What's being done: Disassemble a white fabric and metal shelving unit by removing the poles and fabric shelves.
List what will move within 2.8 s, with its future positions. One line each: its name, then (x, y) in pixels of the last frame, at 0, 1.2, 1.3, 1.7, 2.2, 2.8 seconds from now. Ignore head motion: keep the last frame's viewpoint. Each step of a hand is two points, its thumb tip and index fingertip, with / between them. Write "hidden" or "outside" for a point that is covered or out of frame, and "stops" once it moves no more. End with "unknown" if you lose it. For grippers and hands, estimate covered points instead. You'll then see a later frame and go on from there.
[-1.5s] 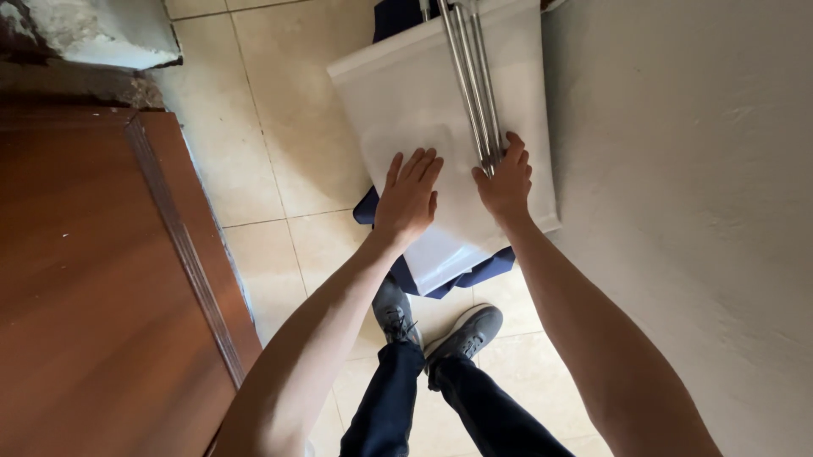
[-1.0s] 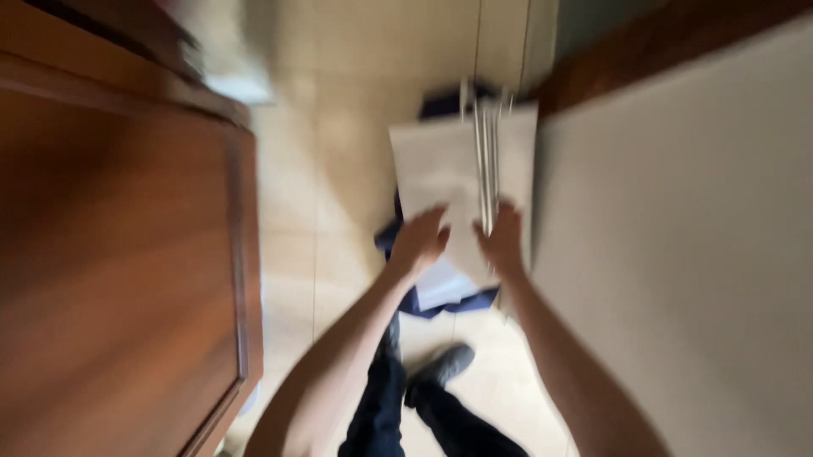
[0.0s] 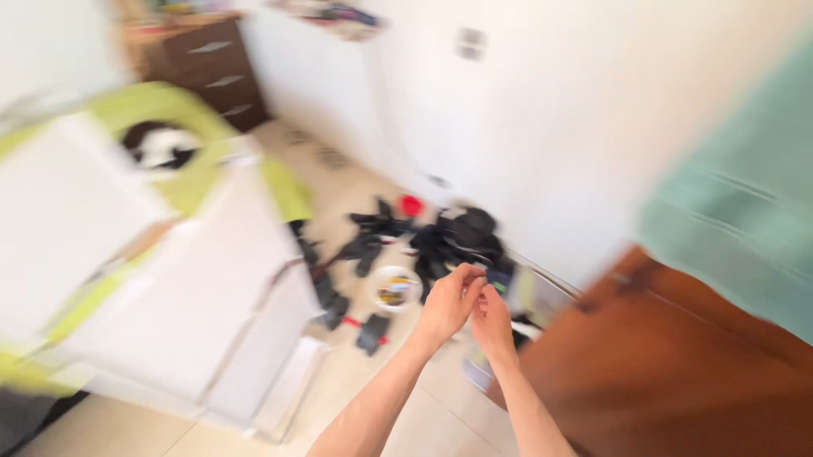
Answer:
white fabric panel: (66, 222) (66, 222) outside (11, 20) (213, 137) (162, 141)
white fabric and metal shelving unit: (197, 305) (197, 305) (196, 285) (230, 298) (255, 302) (146, 335)
left hand: (483, 286)/(482, 278) outside outside (36, 260)/(42, 269) (172, 363)/(188, 344) (88, 394)/(99, 384)
right hand: (475, 299)/(473, 295) outside outside outside outside/(30, 258) unknown

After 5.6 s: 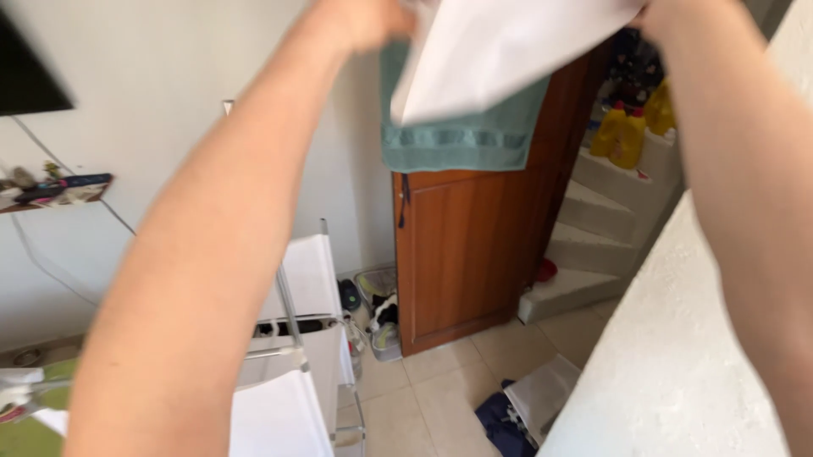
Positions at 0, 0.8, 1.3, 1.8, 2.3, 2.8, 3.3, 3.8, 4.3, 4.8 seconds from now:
white fabric panel: (508, 51) (527, 240) (504, 235) (521, 293) (573, 381) (563, 391) stops
white fabric and metal shelving unit: (286, 368) (286, 368) (286, 368) (286, 368) (286, 368) (286, 368) (286, 368) (286, 368) (285, 385) (277, 386)
metal pole: hidden hidden hidden hidden hidden hidden hidden (265, 210) (301, 194) (318, 193)
metal crossbar with white connectors: (189, 353) (189, 353) (189, 353) (189, 353) (189, 353) (189, 353) (189, 353) (189, 353) (189, 353) (217, 350)
right hand: (591, 17)/(600, 1) (571, 190)/(579, 190) (566, 203)/(567, 207) (559, 280)/(570, 272) (595, 373)/(603, 368) (549, 362)/(551, 363) (441, 244)/(440, 247) (358, 236)/(353, 246) (326, 266)/(309, 293) (333, 257)/(336, 293)

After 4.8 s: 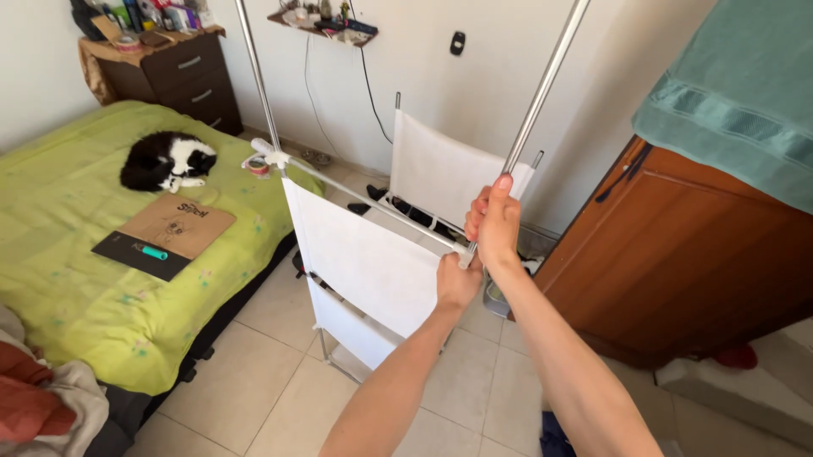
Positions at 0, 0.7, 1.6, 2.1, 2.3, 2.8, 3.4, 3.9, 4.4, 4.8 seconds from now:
white fabric and metal shelving unit: (394, 260) (395, 262) (386, 255) (406, 261) (427, 265) (436, 271) (434, 265) (406, 244) stops
metal pole: (540, 99) (542, 106) (548, 91) (507, 146) (507, 146) (439, 33) (534, 87) (604, 126) (597, 299) (590, 264)
metal pole: (257, 70) (257, 70) (257, 70) (257, 70) (270, 47) (275, 28) outside (525, 131) (732, 274) (763, 269)
metal crossbar with white connectors: (368, 203) (366, 199) (383, 185) (353, 176) (384, 186) (298, 102) (326, 22) (484, 184) (531, 322) (575, 299)
left hand: (479, 254)/(475, 263) (476, 260)/(465, 264) (468, 255)/(455, 252) (305, 171)/(289, 170) (324, 174)/(322, 184) (318, 181)/(319, 191) (310, 172)/(309, 186) (392, 244)/(396, 190) (597, 316)/(580, 340) (652, 308)/(639, 324)
right hand: (511, 177)/(490, 214) (500, 186)/(477, 206) (504, 151)/(499, 170) (368, 166)/(395, 188) (285, 104)/(299, 113) (286, 79)/(287, 114) outside (600, 103)/(563, 171) (742, 286)/(680, 293) (751, 292)/(709, 301)

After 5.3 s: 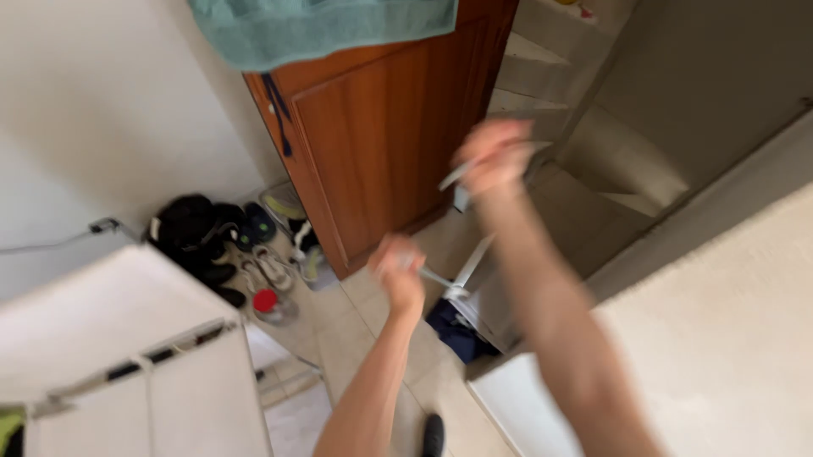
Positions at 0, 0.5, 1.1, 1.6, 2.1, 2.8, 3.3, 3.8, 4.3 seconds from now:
metal pole: (476, 258) (521, 72) (568, 130) (585, 142) (591, 101) (560, 214) (519, 283) (513, 304) (516, 299)
metal pole: (476, 163) (522, 105) (562, 96) (596, 140) (605, 97) (562, 212) (520, 284) (515, 304) (518, 300)
metal crossbar with white connectors: (429, 275) (426, 137) (434, 73) (472, 78) (489, 91) (566, 207) (521, 279) (516, 295) (517, 294)
left hand: (396, 241)/(410, 256) (344, 120)/(368, 140) (476, 104)/(489, 119) (489, 114)/(495, 139) (489, 114)/(493, 131) (540, 229)/(548, 226) (487, 292)/(501, 285) (498, 316)/(514, 308) (493, 309)/(513, 307)
right hand: (516, 118)/(496, 144) (515, 139)/(520, 143) (541, 123)/(523, 126) (565, 135)/(550, 140) (587, 105)/(576, 117) (547, 211)/(551, 221) (498, 297)/(512, 301) (496, 320)/(514, 319) (490, 320)/(508, 319)

